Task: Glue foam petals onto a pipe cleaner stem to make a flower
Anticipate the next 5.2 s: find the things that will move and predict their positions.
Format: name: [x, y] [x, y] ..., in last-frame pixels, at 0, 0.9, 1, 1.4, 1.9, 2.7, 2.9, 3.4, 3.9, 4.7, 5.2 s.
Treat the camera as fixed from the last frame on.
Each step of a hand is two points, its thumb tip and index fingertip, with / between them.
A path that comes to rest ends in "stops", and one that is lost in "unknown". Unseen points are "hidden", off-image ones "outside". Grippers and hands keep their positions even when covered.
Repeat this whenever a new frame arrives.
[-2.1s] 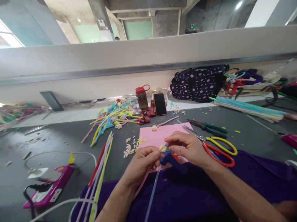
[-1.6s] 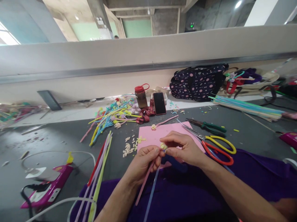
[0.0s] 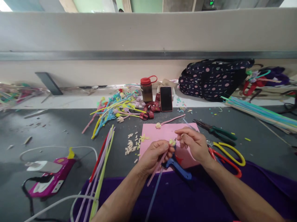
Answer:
pink pipe cleaner stem with pale yellow flower: [159, 163] [154, 169] [153, 168] [153, 166] [155, 167] [158, 170] [159, 170] [157, 169] [155, 169] stops
left hand: [168, 144]/[172, 150] [169, 143]/[172, 151] [169, 142]/[172, 149] [167, 141]/[170, 148] [168, 142]/[172, 149] [171, 147]/[174, 156] [172, 148]/[175, 157] [169, 144]/[172, 152] [165, 141]/[169, 148] [165, 139]/[168, 145] [168, 142]/[171, 149]
right hand: [183, 136]/[177, 134] [181, 137]/[171, 135] [182, 135]/[172, 135] [184, 133]/[174, 132] [183, 134]/[173, 134] [189, 128]/[178, 129] [188, 129]/[177, 130] [187, 131]/[177, 132] [186, 132]/[176, 133] [181, 137]/[173, 137] [178, 137]/[177, 140]

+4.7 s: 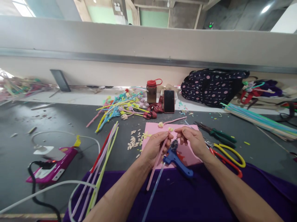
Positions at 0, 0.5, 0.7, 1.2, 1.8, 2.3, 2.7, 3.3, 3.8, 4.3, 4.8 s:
pink pipe cleaner stem with pale yellow flower: [158, 158] [158, 159] [158, 159] [160, 153] [163, 155] [164, 157] [162, 160] [158, 162] [157, 163] [155, 164] [154, 165]
left hand: [169, 132]/[171, 138] [172, 135]/[174, 142] [173, 136]/[175, 144] [172, 135]/[175, 141] [174, 137]/[175, 143] [177, 142]/[178, 149] [178, 141]/[178, 150] [174, 140]/[176, 150] [175, 141]/[176, 152] [174, 142]/[175, 151] [175, 144]/[175, 154]
right hand: [184, 131]/[176, 132] [181, 132]/[180, 135] [181, 132]/[180, 134] [182, 136]/[180, 137] [182, 134]/[177, 129] [185, 138]/[177, 135] [182, 140]/[176, 136] [183, 140]/[176, 133] [181, 143]/[177, 139] [184, 140]/[177, 133] [183, 142]/[178, 140]

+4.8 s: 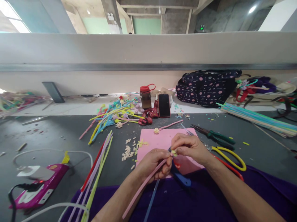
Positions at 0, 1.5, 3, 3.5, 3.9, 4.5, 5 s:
pink pipe cleaner stem with pale yellow flower: [147, 181] [145, 182] [154, 177] [154, 176] [153, 177] [155, 173] [155, 166]
left hand: [169, 154]/[170, 165] [169, 154]/[167, 163] [173, 157]/[169, 164] [173, 154]/[171, 159] [173, 153]/[171, 159] [170, 152]/[170, 156] [169, 151]/[168, 153]
right hand: [177, 152]/[172, 150] [176, 153]/[170, 149] [177, 159]/[170, 148] [176, 155]/[171, 146] [176, 153]/[171, 147] [180, 151]/[174, 139] [180, 139]/[180, 146]

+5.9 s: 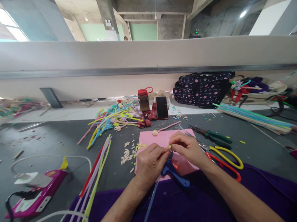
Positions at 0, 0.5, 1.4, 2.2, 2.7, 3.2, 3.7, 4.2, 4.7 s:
pink pipe cleaner stem with pale yellow flower: [156, 168] [155, 169] [154, 174] [153, 173] [152, 178] [152, 178] [161, 167] [164, 169] [164, 172]
left hand: [168, 153]/[169, 154] [168, 152]/[169, 155] [171, 152]/[169, 158] [164, 147]/[167, 157] [167, 149]/[171, 160] [166, 149]/[169, 159] [159, 143]/[163, 143] [163, 147]/[165, 147] [167, 151]/[167, 152]
right hand: [173, 147]/[171, 147] [176, 146]/[171, 141] [173, 154]/[169, 148] [174, 146]/[170, 141] [174, 149]/[168, 146] [175, 148]/[169, 142] [160, 162]/[157, 163] [163, 159]/[164, 164] [176, 146]/[171, 143]

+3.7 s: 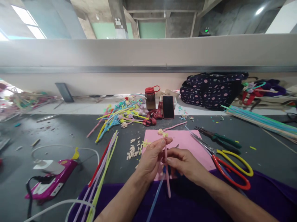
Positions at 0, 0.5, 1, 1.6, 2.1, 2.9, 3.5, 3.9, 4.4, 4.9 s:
pink pipe cleaner stem with pale yellow flower: [167, 165] [169, 168] [170, 171] [166, 171] [146, 167] [132, 175] [159, 182] [162, 181] stops
blue hot glue gun: [170, 171] [170, 171] [170, 171] [170, 171] [170, 171] [185, 154] [184, 161] stops
left hand: [165, 141]/[169, 142] [170, 146]/[171, 146] [173, 149]/[174, 151] [174, 150]/[175, 151] [146, 136]/[149, 137] [130, 139]/[134, 138] [151, 150]/[154, 151] [153, 151]/[157, 153] stops
right hand: [166, 160]/[163, 161] [169, 157]/[169, 162] [183, 145]/[178, 143] [183, 147]/[177, 142] [178, 154]/[180, 159] [184, 159]/[180, 160] [190, 167]/[177, 173] [190, 170]/[177, 176] [188, 171]/[178, 176] [188, 171]/[181, 181]

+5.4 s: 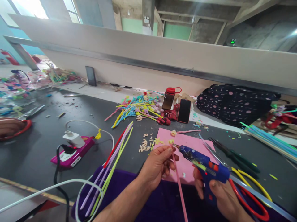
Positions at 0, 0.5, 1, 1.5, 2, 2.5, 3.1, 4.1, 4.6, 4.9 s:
pink pipe cleaner stem with pale yellow flower: [179, 182] [176, 182] [155, 176] [158, 178] [162, 178] [161, 174] [159, 173] [173, 179] [178, 178] [177, 180]
blue hot glue gun: [207, 168] [214, 176] [187, 167] [186, 170] [185, 168] [190, 174] stops
left hand: [172, 148]/[174, 152] [171, 148]/[173, 151] [160, 140]/[162, 141] [162, 142]/[165, 144] [163, 142]/[166, 145] [162, 141]/[166, 143] [160, 141]/[164, 142] [167, 145]/[168, 146] [172, 149]/[171, 152] [173, 151]/[172, 156]
right hand: [209, 179]/[198, 191] [216, 192]/[198, 179] [191, 176]/[190, 165] [193, 179]/[195, 172] [191, 176]/[195, 169] [177, 160]/[180, 163] [175, 173]/[175, 168] [186, 154]/[183, 157] [179, 150]/[176, 149] [177, 152]/[175, 151]

